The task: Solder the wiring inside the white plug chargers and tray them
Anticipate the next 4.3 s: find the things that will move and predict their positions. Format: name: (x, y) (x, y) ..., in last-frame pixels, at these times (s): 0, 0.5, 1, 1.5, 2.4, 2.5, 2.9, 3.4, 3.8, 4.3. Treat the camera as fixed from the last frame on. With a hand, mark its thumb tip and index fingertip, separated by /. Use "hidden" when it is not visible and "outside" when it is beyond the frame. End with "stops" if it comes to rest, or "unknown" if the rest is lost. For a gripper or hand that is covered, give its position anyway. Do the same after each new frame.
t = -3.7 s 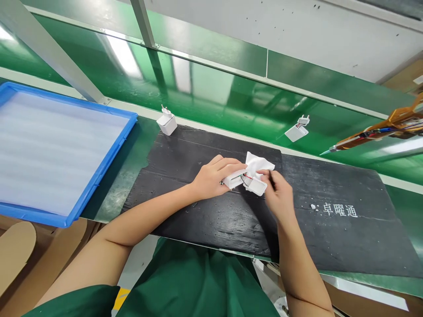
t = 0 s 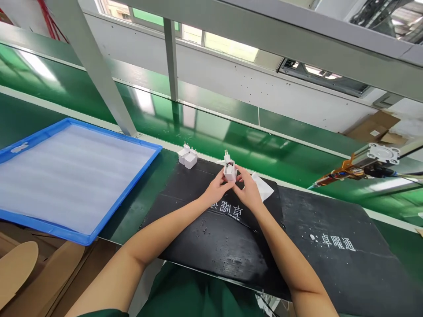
white plug charger: (230, 171) (251, 190) (250, 193) (238, 186) (232, 181) (232, 180) (233, 181) (233, 181) (233, 185) (233, 190)
gold hanging dispenser tool: (344, 172) (344, 172) (344, 172) (344, 172) (295, 159) (295, 164) (295, 167) (293, 168) (293, 175) (276, 187)
left hand: (235, 181)/(232, 165) (244, 200)/(240, 173) (245, 204)/(245, 181) (241, 192)/(239, 180) (236, 189)/(234, 179) (236, 188)/(234, 177) (237, 188)/(236, 179) (237, 188)/(237, 180) (238, 193)/(238, 181) (245, 198)/(243, 184)
right hand: (230, 182)/(233, 165) (240, 197)/(250, 182) (241, 200)/(250, 185) (332, 191)/(361, 184) (265, 176)/(261, 153) (260, 185)/(258, 155) (249, 180)/(258, 158) (251, 180)/(259, 158) (246, 192)/(258, 162) (246, 198)/(252, 168)

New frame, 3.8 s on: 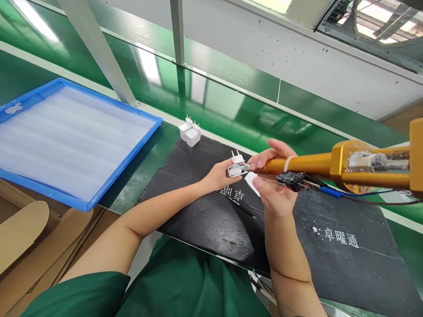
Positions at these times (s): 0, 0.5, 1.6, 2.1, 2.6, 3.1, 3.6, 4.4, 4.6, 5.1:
white plug charger: (237, 168) (237, 174) (240, 172) (241, 178) (242, 181) (246, 189) (244, 188) (245, 189) (244, 189) (226, 168)
black tweezers: (239, 205) (239, 205) (239, 205) (237, 202) (284, 210) (289, 204) (288, 203) (292, 202) (295, 202) (300, 194)
gold hanging dispenser tool: (337, 165) hidden (361, 187) (395, 168) stops
left hand: (241, 177)/(243, 164) (248, 183)/(248, 168) (247, 183)/(247, 171) (248, 192)/(251, 175) (250, 194)/(252, 177) (252, 202)/(256, 184) (252, 201)/(255, 183) (252, 202)/(255, 184) (252, 201)/(253, 186) (234, 169)/(233, 165)
right hand: (251, 179)/(273, 142) (250, 187)/(263, 150) (301, 192)/(333, 181) (240, 204)/(237, 197) (265, 207)/(272, 203) (265, 205)/(274, 202) (264, 204)/(271, 201) (266, 203)/(275, 200) (270, 203)/(277, 199) (276, 195)/(281, 191)

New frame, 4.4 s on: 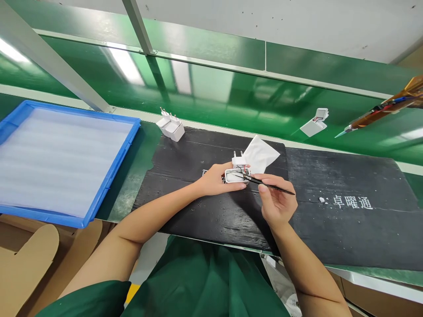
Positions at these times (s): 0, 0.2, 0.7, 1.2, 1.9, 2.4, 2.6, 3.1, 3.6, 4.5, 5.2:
white plug charger: (237, 174) (237, 174) (216, 156) (217, 155) (227, 169) (227, 170) (227, 169) (227, 171) stops
black tweezers: (267, 184) (270, 184) (277, 173) (263, 171) (260, 180) (261, 180) (270, 177) (264, 182) stops
left hand: (245, 187)/(248, 167) (245, 186)/(246, 169) (223, 156)/(224, 151) (226, 166)/(223, 139) (235, 178)/(229, 141) (235, 179)/(229, 141) (235, 178)/(228, 140) (235, 179)/(229, 140) stops
right hand: (259, 186)/(265, 181) (262, 184)/(268, 179) (268, 174)/(273, 169) (255, 173)/(254, 168) (249, 180)/(246, 176) (249, 179)/(245, 175) (257, 177)/(256, 173) (249, 179)/(246, 175) stops

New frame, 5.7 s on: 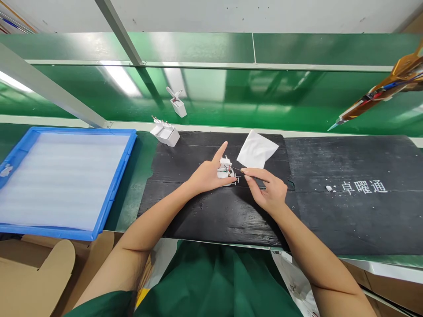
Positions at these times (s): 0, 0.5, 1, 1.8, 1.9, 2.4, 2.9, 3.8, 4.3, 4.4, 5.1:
white plug charger: (226, 172) (226, 171) (226, 171) (226, 172) (226, 172) (223, 175) (223, 175) (223, 175) (233, 185) (233, 186) (221, 179)
white plug charger: (179, 107) (179, 107) (179, 107) (179, 107) (179, 107) hidden hidden (221, 141) stops
left hand: (233, 179)/(224, 141) (233, 179)/(225, 142) (234, 179)/(225, 141) (233, 179)/(224, 142) (233, 179)/(224, 142) (148, 104)/(137, 97) unknown
right hand: (247, 175)/(244, 173) (247, 175)/(241, 174) (247, 174)/(243, 172) (247, 175)/(242, 173) (247, 175)/(242, 173) (247, 180)/(244, 177) (259, 175)/(256, 173) (243, 171)/(235, 171) (239, 176)/(230, 170) (238, 176)/(230, 172) (223, 192)/(227, 178)

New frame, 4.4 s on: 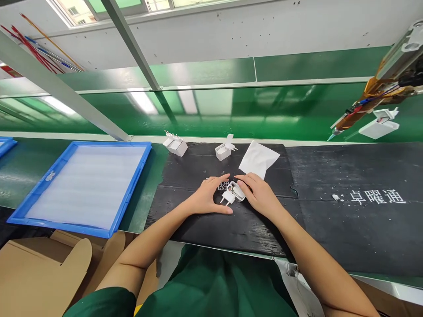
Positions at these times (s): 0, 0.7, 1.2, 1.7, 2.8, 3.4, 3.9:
white plug charger: (235, 192) (224, 186) (220, 188) (219, 190) (222, 193) (225, 193) (201, 158)
black tweezers: (249, 188) hidden hidden hidden hidden hidden (238, 189)
left hand: (233, 213)/(233, 174) (226, 188)/(225, 175) (224, 185)/(223, 168) (221, 189)/(221, 161) (225, 196)/(227, 187) (230, 197)/(228, 184) (207, 161)/(202, 154)
right hand: (239, 182)/(232, 179) (226, 199)/(229, 185) (222, 197)/(228, 191) (220, 200)/(223, 189) (224, 199)/(224, 192) (226, 198)/(226, 191) (233, 190)/(228, 187)

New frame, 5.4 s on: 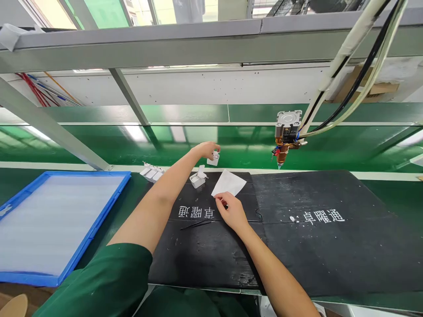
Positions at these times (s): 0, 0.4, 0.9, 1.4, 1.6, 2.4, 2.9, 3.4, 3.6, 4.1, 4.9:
white plug charger: (213, 157) (208, 158) (199, 204) (207, 203) (218, 198) (199, 195) (197, 196) (199, 197) (201, 201) (199, 202) (181, 198)
gold hanging dispenser tool: (285, 145) (285, 145) (271, 146) (227, 150) (225, 153) (215, 172) (214, 173) (208, 176) (206, 183) (191, 189) (206, 174)
left hand: (210, 159)/(218, 153) (211, 159)/(219, 149) (204, 197)/(216, 193) (225, 215)/(212, 188) (230, 205)/(224, 189) (214, 200)/(214, 188) (213, 201)/(213, 190) (214, 203)/(213, 193) (216, 207)/(215, 201) (216, 208)/(215, 194) (199, 206)/(200, 196)
right hand: (218, 198)/(213, 200) (250, 182)/(256, 174) (257, 164)/(264, 148) (218, 179)/(215, 161) (212, 184)/(212, 166) (199, 193)/(205, 167) (201, 189)/(204, 166) (196, 197)/(200, 166) (193, 205)/(199, 170) (183, 206)/(188, 172) (196, 196)/(198, 171)

